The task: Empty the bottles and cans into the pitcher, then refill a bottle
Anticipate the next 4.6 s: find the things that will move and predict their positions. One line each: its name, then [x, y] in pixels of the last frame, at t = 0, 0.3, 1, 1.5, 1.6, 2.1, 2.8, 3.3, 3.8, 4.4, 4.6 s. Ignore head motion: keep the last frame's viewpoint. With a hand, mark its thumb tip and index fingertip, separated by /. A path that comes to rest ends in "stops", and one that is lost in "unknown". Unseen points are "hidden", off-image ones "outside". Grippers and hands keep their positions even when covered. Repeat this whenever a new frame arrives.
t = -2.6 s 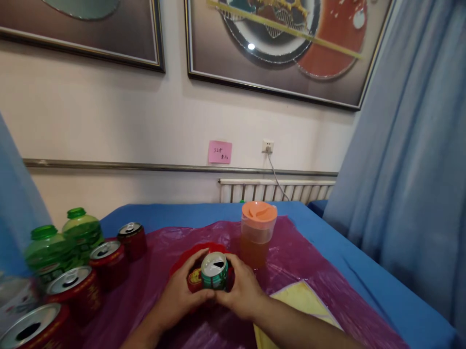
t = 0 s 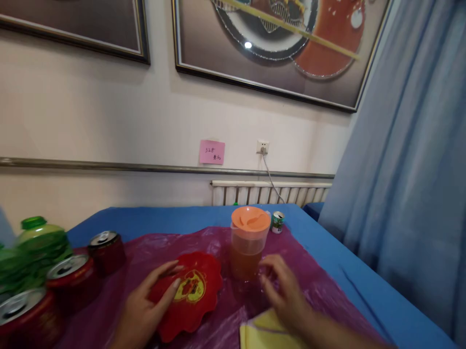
red drink can: outside outside outside outside outside outside [167, 266] [189, 269] [184, 267] [183, 270] [186, 273]
left hand: [179, 280]/[177, 264] [175, 279]/[172, 266] [150, 272]/[147, 266] outside outside outside [175, 258]/[166, 245] [194, 278]/[184, 255] [189, 276]/[178, 255] [184, 277]/[179, 255] [189, 283]/[183, 258]
right hand: [264, 279]/[258, 270] outside outside outside unknown

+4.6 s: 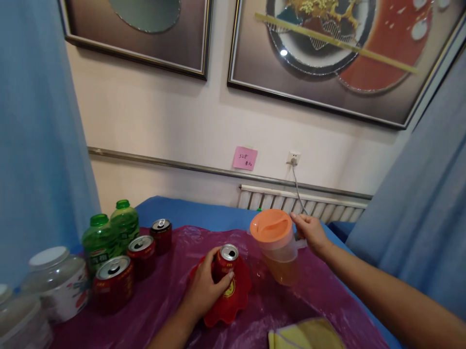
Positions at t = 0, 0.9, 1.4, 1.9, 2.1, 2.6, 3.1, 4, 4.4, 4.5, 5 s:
clear pitcher with orange lid: [277, 246] [276, 256] stops
left hand: [229, 272]/[223, 250] [231, 281]/[227, 257] [231, 283]/[226, 257] stops
right hand: [291, 213]/[302, 231] [277, 221]/[295, 233] [272, 224]/[292, 233] stops

